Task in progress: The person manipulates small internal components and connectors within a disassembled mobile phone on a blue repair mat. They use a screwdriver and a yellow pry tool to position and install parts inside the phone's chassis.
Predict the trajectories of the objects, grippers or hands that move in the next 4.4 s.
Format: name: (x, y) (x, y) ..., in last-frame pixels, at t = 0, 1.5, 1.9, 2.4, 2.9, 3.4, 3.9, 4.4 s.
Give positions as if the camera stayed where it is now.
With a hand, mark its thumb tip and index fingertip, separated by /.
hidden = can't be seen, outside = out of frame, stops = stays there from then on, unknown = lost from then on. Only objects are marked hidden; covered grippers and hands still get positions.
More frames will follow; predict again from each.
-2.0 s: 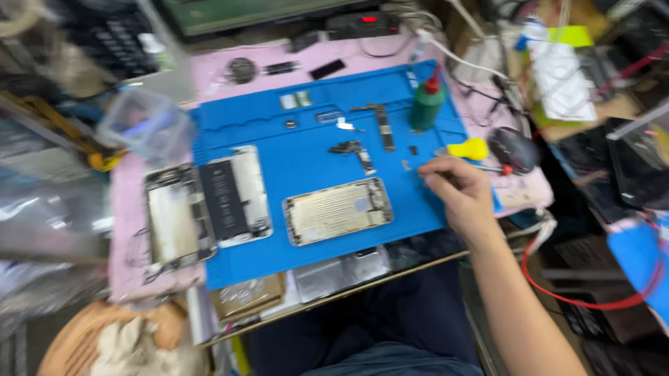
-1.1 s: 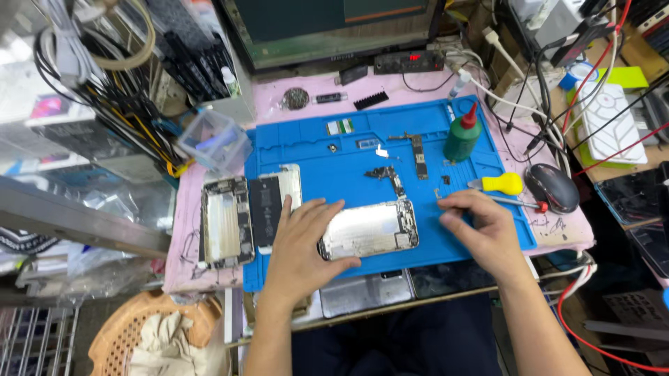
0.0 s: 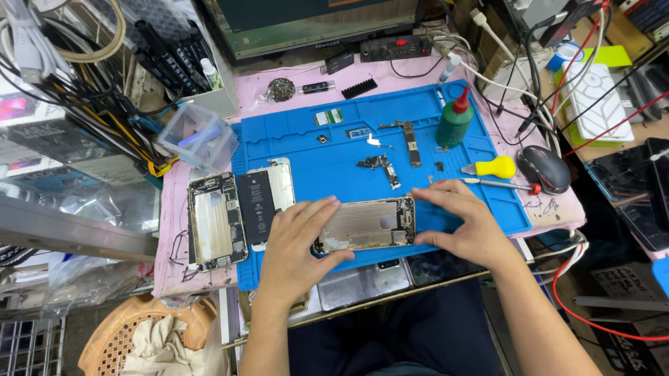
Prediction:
empty gold phone chassis: (364, 226) (363, 226) (365, 233) (378, 237) (382, 238) (382, 232) (376, 227) (370, 224)
left hand: (353, 259)/(335, 202) (354, 260)/(335, 203) (368, 264)/(332, 216) (381, 277)/(335, 241) (380, 277)/(336, 239) (376, 271)/(339, 235) (371, 265)/(330, 215) (360, 264)/(328, 200)
right hand: (417, 245)/(415, 192) (415, 219)/(407, 201) (424, 215)/(417, 187) (437, 217)/(433, 189) (440, 219)/(437, 192) (441, 219)/(441, 193) (438, 218)/(438, 190) (434, 210)/(432, 187)

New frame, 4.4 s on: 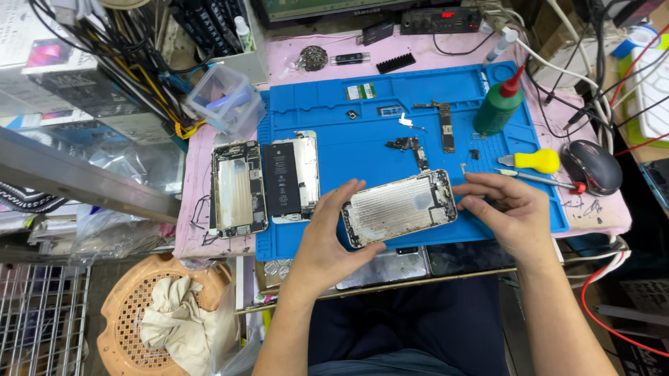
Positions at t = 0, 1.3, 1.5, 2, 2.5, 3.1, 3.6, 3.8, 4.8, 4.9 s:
empty gold phone chassis: (398, 209) (403, 213) (403, 214) (404, 215) (401, 216) (401, 216) (399, 228) (395, 234) stops
left hand: (383, 249)/(357, 180) (387, 244)/(348, 172) (387, 244)/(348, 172) (386, 249)/(354, 177) (384, 253)/(364, 183) (384, 249)/(370, 184) (367, 240)/(379, 218) (364, 240)/(376, 229) (369, 241)/(356, 212) (369, 242)/(357, 212)

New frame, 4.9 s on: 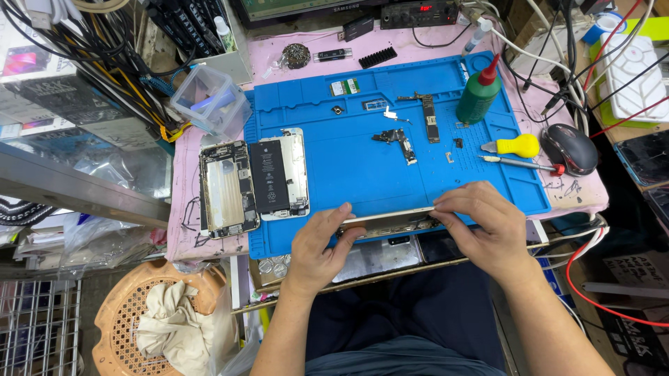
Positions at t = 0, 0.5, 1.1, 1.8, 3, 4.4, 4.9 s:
empty gold phone chassis: (387, 225) (387, 223) (389, 212) (397, 207) (396, 212) stops
red-capped precision screwdriver: (523, 164) (523, 164) (523, 164) (521, 162) (518, 163) (461, 169) (447, 173)
left hand: (362, 233)/(348, 204) (364, 232)/(352, 199) (378, 245)/(361, 182) (384, 240)/(364, 184) (366, 242)/(363, 188) (345, 227)/(370, 203) (352, 235)/(371, 205)
right hand: (435, 211)/(440, 204) (441, 213)/(418, 201) (504, 162)/(506, 153) (531, 175)/(533, 172) (520, 180)/(498, 145) (474, 205)/(490, 194) (464, 203)/(487, 197)

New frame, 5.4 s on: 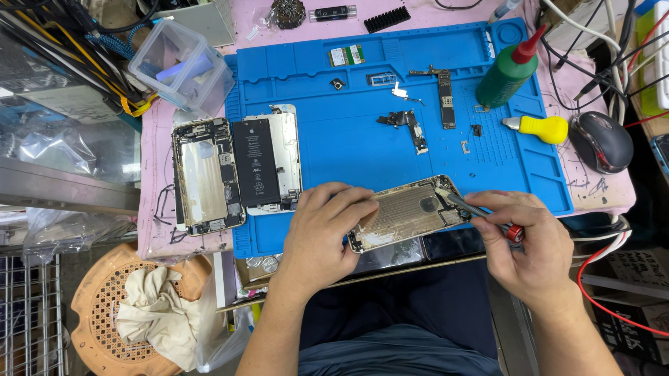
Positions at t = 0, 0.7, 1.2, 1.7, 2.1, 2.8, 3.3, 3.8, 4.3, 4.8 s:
red-capped precision screwdriver: (484, 215) (495, 230) (531, 257) (498, 221) (494, 201) (489, 208) (480, 207) (508, 191) (493, 202) (485, 200)
left hand: (352, 235)/(373, 206) (383, 256)/(379, 218) (380, 252)/(381, 228) (392, 257)/(378, 212) (395, 256)/(377, 212) (396, 256)/(377, 212) (395, 256)/(377, 212) (387, 258)/(379, 209) (393, 257)/(381, 210) (395, 257)/(380, 211)
right hand: (476, 212)/(498, 212) (495, 234)/(526, 236) (532, 264)/(575, 271) (496, 222)/(529, 222) (494, 203)/(518, 204) (486, 205)/(510, 206) (477, 201)/(495, 206) (515, 188)/(538, 187) (487, 199)/(510, 196) (482, 198)/(502, 196)

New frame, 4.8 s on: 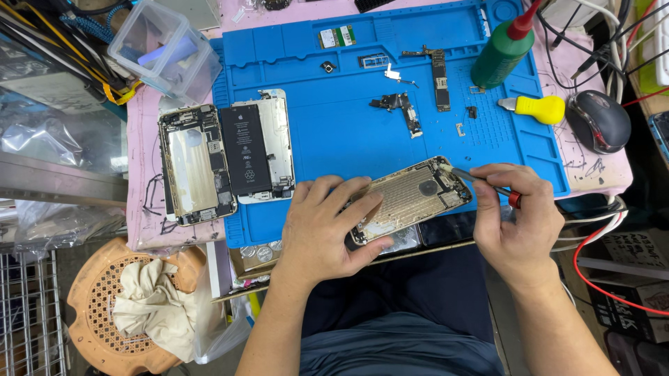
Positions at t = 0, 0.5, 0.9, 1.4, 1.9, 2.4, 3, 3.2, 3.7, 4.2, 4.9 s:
red-capped precision screwdriver: (483, 183) (483, 191) (469, 180) (480, 185) (481, 186) (476, 190) (449, 176) (448, 177) (450, 177) (465, 182) (501, 163)
right hand: (480, 181)/(500, 179) (473, 186)/(489, 188) (465, 180)/(483, 187) (465, 174)/(482, 184) (466, 179)/(481, 190) (459, 180)/(476, 187) (451, 183)/(457, 183) (455, 180)/(459, 175) (463, 183)/(460, 162) (463, 189)/(457, 168) (499, 165)/(505, 161)

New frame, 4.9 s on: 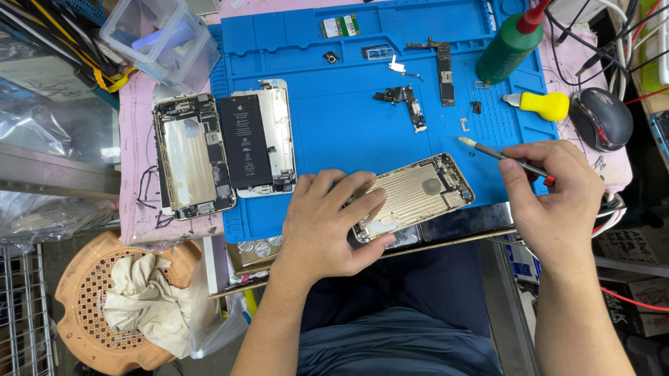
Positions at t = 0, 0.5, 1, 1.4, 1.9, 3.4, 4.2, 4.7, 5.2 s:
red-capped precision screwdriver: (506, 160) (495, 182) (493, 186) (502, 196) (501, 194) (457, 190) (434, 182) (442, 184) (442, 184)
right hand: (504, 162)/(510, 158) (498, 197)/(489, 167) (489, 204)/(471, 149) (503, 217)/(483, 169) (499, 202)/(508, 190) (451, 193)/(461, 186) (452, 206)/(446, 195) (449, 195)/(452, 188) (450, 194)/(453, 188)

